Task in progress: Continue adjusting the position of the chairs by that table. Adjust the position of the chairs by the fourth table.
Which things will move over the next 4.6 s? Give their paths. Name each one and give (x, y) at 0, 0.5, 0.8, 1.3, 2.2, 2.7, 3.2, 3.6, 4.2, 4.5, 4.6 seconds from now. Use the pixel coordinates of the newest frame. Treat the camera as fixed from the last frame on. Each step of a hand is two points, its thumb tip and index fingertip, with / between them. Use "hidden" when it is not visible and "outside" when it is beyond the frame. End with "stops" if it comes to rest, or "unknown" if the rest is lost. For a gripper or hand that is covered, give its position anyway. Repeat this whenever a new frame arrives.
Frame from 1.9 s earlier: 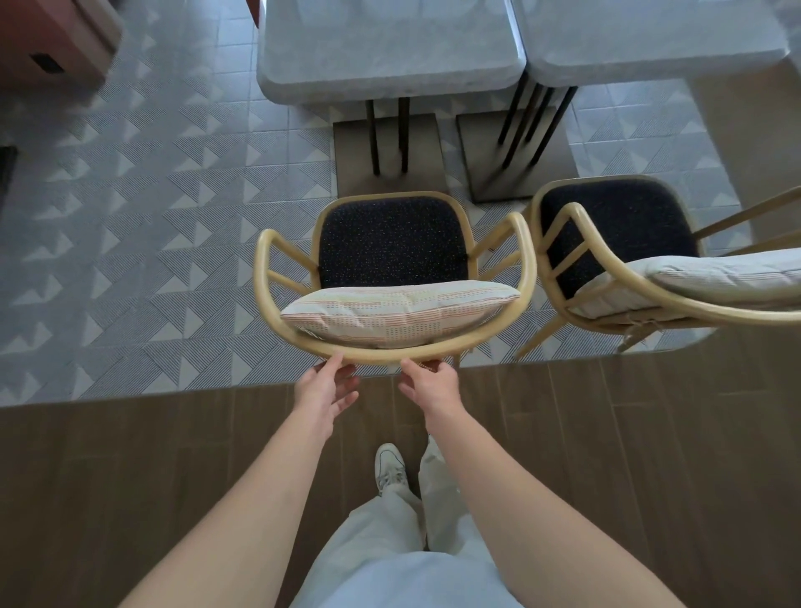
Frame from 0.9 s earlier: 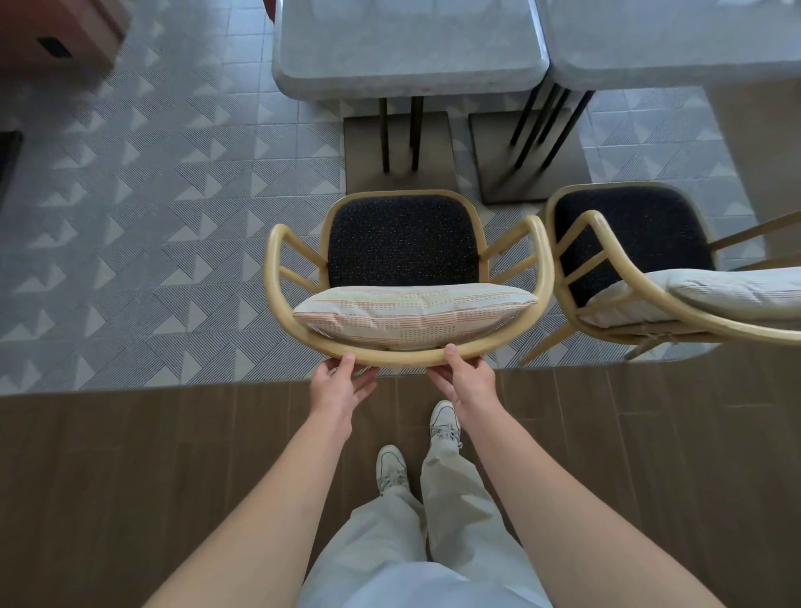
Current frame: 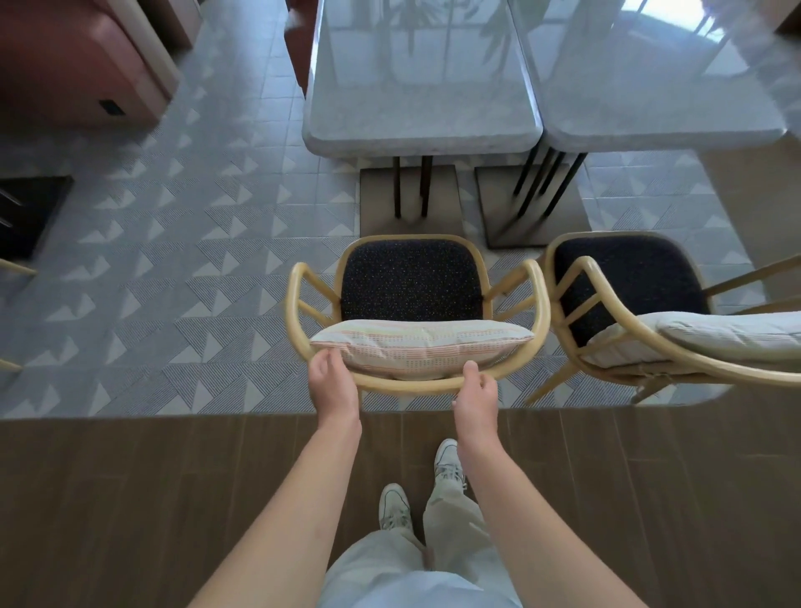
left hand: (333, 350)/(337, 345) (307, 254)/(324, 240) (309, 236)/(340, 211) (463, 191)/(473, 166) (760, 151)/(694, 135) (514, 246)/(492, 197) outside/(81, 274) unknown
right hand: (470, 361)/(469, 368) (475, 279)/(457, 272) (511, 232)/(485, 215) (643, 207)/(585, 181) outside/(762, 164) (700, 193)/(618, 189) (329, 254)/(288, 239) outside outside unknown

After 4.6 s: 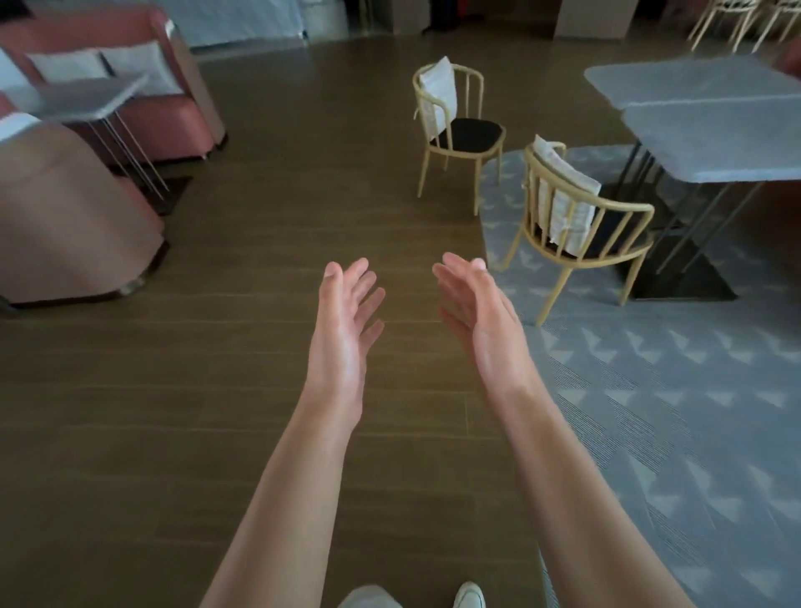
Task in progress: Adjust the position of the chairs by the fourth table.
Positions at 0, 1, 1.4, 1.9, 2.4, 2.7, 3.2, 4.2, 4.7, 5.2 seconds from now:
left hand: (332, 266)/(366, 256) (351, 104)/(372, 117) (377, 44)/(388, 59) (398, 43)/(407, 55) (444, 19)/(458, 27) (467, 20)/(478, 28) outside/(492, 7) (557, 18)/(566, 26) (562, 49)/(568, 60) (553, 116)/(553, 128)
right hand: (469, 261)/(439, 255) (421, 115)/(413, 122) (428, 50)/(416, 60) (445, 51)/(437, 60) (482, 24)/(479, 32) (501, 28)/(496, 35) (512, 7)/(507, 14) (566, 32)/(569, 37) (575, 57)/(575, 61) (565, 116)/(566, 124)

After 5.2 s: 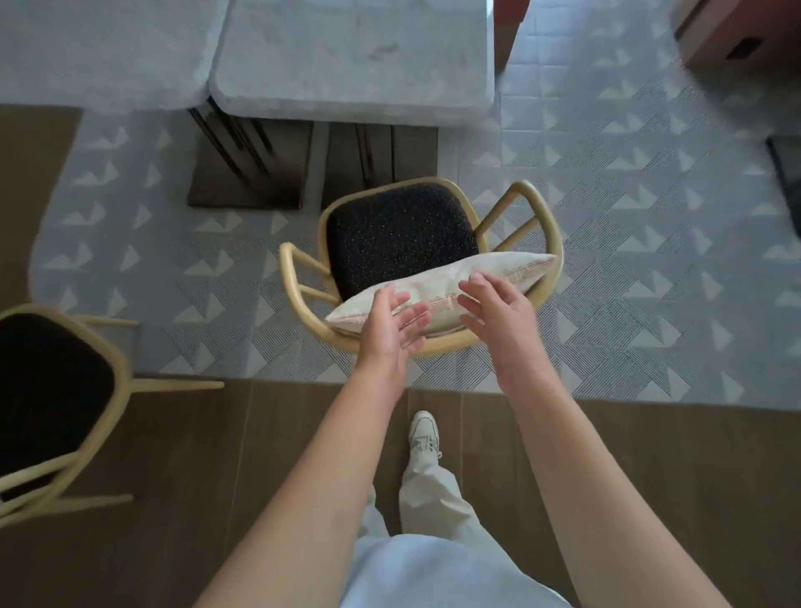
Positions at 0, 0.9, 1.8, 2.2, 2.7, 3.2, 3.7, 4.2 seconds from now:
wooden armchair with black seat and striped cushion: (417, 266) (417, 271) (379, 280) (354, 290) (351, 289) (354, 292) (355, 304) (354, 304)
left hand: (392, 287)/(416, 296) (408, 345)/(414, 346) (316, 351)/(324, 354) (272, 365)/(279, 367) (252, 361)/(254, 365) (262, 369)/(265, 368) (267, 391)/(270, 391) (258, 392)/(255, 389)
right hand: (469, 277)/(467, 275) (481, 332)/(481, 332) (386, 358)/(396, 355) (341, 374)/(353, 372) (353, 377)/(364, 376) (356, 381)/(366, 378) (367, 400)/(381, 396) (367, 404)/(378, 399)

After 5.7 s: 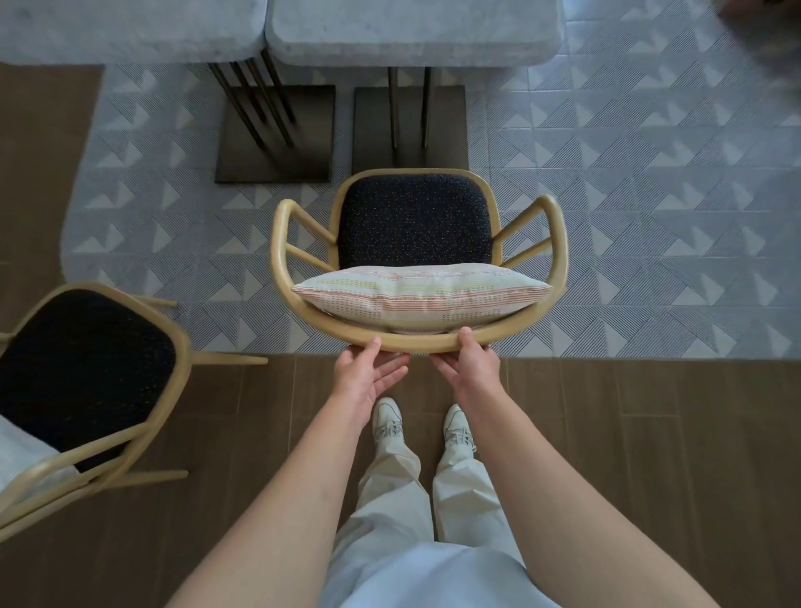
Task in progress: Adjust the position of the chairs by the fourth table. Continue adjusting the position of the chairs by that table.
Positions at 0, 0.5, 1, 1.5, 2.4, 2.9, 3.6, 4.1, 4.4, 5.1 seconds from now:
left hand: (379, 338)/(374, 340) (383, 344)/(378, 347) (358, 310)/(356, 323) (328, 229)/(363, 224) (267, 46)/(326, 34) (109, 17)/(201, 19) outside outside outside outside
right hand: (458, 330)/(462, 338) (460, 335)/(460, 341) (451, 323)/(454, 331) (475, 228)/(453, 230) (575, 37)/(524, 17) (400, 18)/(390, 8) outside outside outside outside

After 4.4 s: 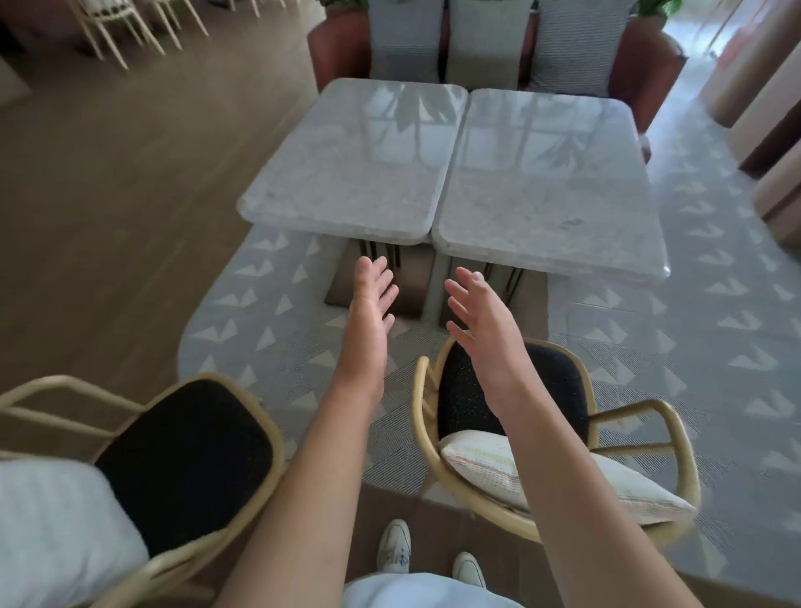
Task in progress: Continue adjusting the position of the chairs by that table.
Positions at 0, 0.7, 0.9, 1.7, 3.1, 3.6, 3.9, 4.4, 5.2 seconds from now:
left hand: (362, 260)/(384, 256) outside/(30, 547) outside unknown
right hand: (470, 277)/(456, 266) (181, 503)/(167, 473) outside outside outside outside outside outside outside

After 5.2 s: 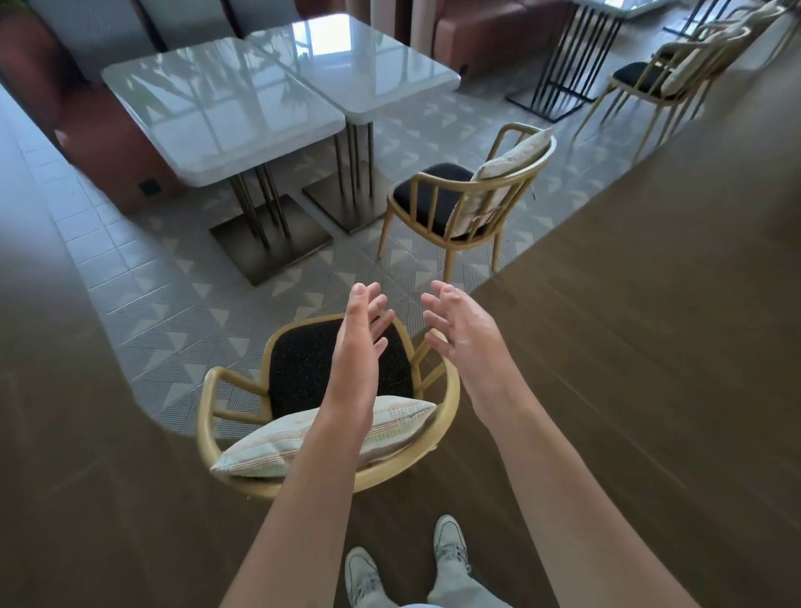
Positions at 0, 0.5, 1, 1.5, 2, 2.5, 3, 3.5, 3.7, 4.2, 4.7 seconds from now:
wooden armchair with black seat and striped cushion: (335, 401) (335, 401) (345, 393) (351, 399) (355, 390) (346, 337) (341, 308) (341, 310) (341, 310) (323, 274) (322, 277)
left hand: (358, 288)/(381, 282) (305, 424)/(331, 431) (271, 474)/(282, 482) (283, 479)/(273, 482) (291, 461)/(287, 461) (308, 371)/(304, 374) (325, 322)/(320, 330) (331, 321)/(329, 325) (331, 319)/(328, 320) (308, 279)/(309, 279) (306, 277)/(305, 285)
right hand: (441, 291)/(432, 282) (434, 429)/(436, 432) (395, 455)/(401, 459) (378, 456)/(386, 455) (384, 434)/(390, 433) (388, 339)/(397, 342) (391, 289)/(399, 293) (400, 286)/(405, 293) (400, 283)/(404, 288) (374, 244)/(376, 250) (372, 244)/(376, 249)

